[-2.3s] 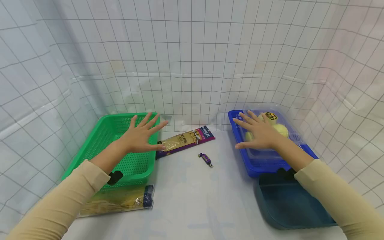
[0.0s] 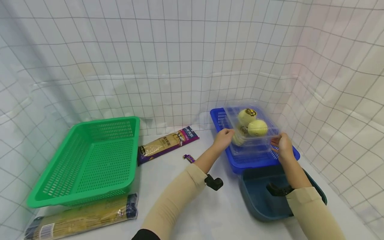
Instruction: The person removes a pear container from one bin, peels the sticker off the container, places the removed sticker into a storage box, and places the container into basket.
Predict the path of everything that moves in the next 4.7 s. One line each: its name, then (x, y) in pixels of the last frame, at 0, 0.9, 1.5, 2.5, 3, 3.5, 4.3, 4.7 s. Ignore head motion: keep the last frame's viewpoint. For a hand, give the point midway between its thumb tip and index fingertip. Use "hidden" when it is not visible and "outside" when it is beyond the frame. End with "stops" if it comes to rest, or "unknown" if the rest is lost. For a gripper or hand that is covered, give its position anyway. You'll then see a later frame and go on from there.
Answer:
clear plastic container with two pears: (251, 123) (253, 122) (255, 122) (249, 132) (242, 138) (229, 143) (199, 153) (190, 160)
black and yellow sticker: (251, 113) (251, 111) (254, 110) (247, 120) (240, 126) (226, 131) (197, 143) (188, 150)
left hand: (228, 131) (234, 134) (237, 137) (210, 115) (202, 123) (184, 130) (157, 154) (150, 164)
right hand: (269, 136) (273, 130) (275, 131) (276, 137) (268, 139) (256, 136) (233, 139) (225, 144)

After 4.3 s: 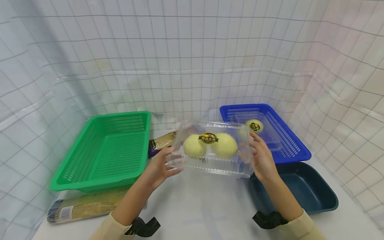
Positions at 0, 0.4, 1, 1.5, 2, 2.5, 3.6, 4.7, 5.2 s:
clear plastic container with two pears: (211, 148) (203, 154) (198, 163) (193, 171) (193, 174) stops
black and yellow sticker: (208, 138) (200, 145) (195, 156) (191, 164) (191, 168) stops
left hand: (169, 147) (162, 157) (160, 171) (158, 179) (158, 183) stops
right hand: (244, 136) (236, 140) (227, 148) (221, 154) (218, 158) (218, 159) (218, 160) (208, 159) (196, 167)

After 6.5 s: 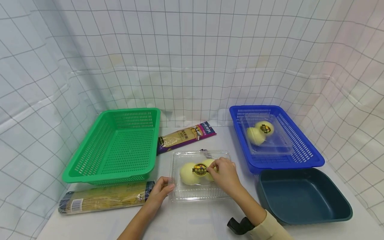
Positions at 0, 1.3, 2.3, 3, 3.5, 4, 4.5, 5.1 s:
black and yellow sticker: (200, 169) (204, 164) (240, 163) (267, 164) (286, 176) (284, 190) (284, 192) (287, 190)
right hand: (203, 170) (207, 166) (242, 166) (270, 166) (288, 176) (285, 188) stops

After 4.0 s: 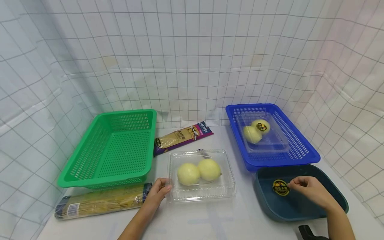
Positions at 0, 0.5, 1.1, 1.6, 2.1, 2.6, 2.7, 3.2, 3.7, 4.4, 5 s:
right hand: (282, 185) (283, 188) (284, 185) (285, 183) (283, 178) (265, 175) (262, 174) (240, 175) (227, 168) (225, 172) (224, 171)

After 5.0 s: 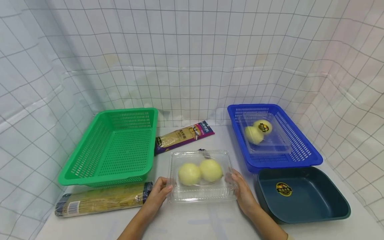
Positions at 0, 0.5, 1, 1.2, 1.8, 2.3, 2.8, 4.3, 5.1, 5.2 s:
clear plastic container with two pears: (201, 175) (200, 176) (201, 177) (202, 181) (202, 193) (202, 183) (199, 175) (170, 157) (137, 153) (134, 152)
left hand: (166, 183) (164, 180) (162, 180) (162, 179) (161, 176) (156, 169) (168, 180) (135, 161) (103, 158) (101, 156)
right hand: (225, 171) (224, 171) (226, 172) (229, 169) (222, 175) (226, 172) (220, 169) (193, 159) (161, 153) (156, 152)

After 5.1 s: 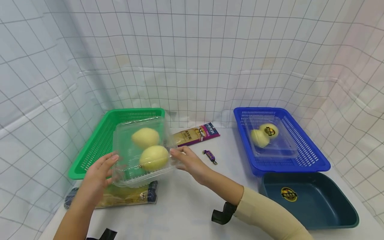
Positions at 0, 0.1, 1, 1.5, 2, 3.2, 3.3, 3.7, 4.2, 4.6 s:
clear plastic container with two pears: (144, 151) (141, 150) (122, 140) (124, 138) (124, 141) (126, 143) stops
left hand: (111, 154) (109, 152) (93, 139) (93, 137) (95, 135) (99, 143) (100, 142) (97, 144) (96, 139) (94, 135)
right hand: (167, 151) (162, 150) (137, 144) (134, 142) (134, 142) (134, 144) (133, 145) (130, 144) (133, 141) (134, 142)

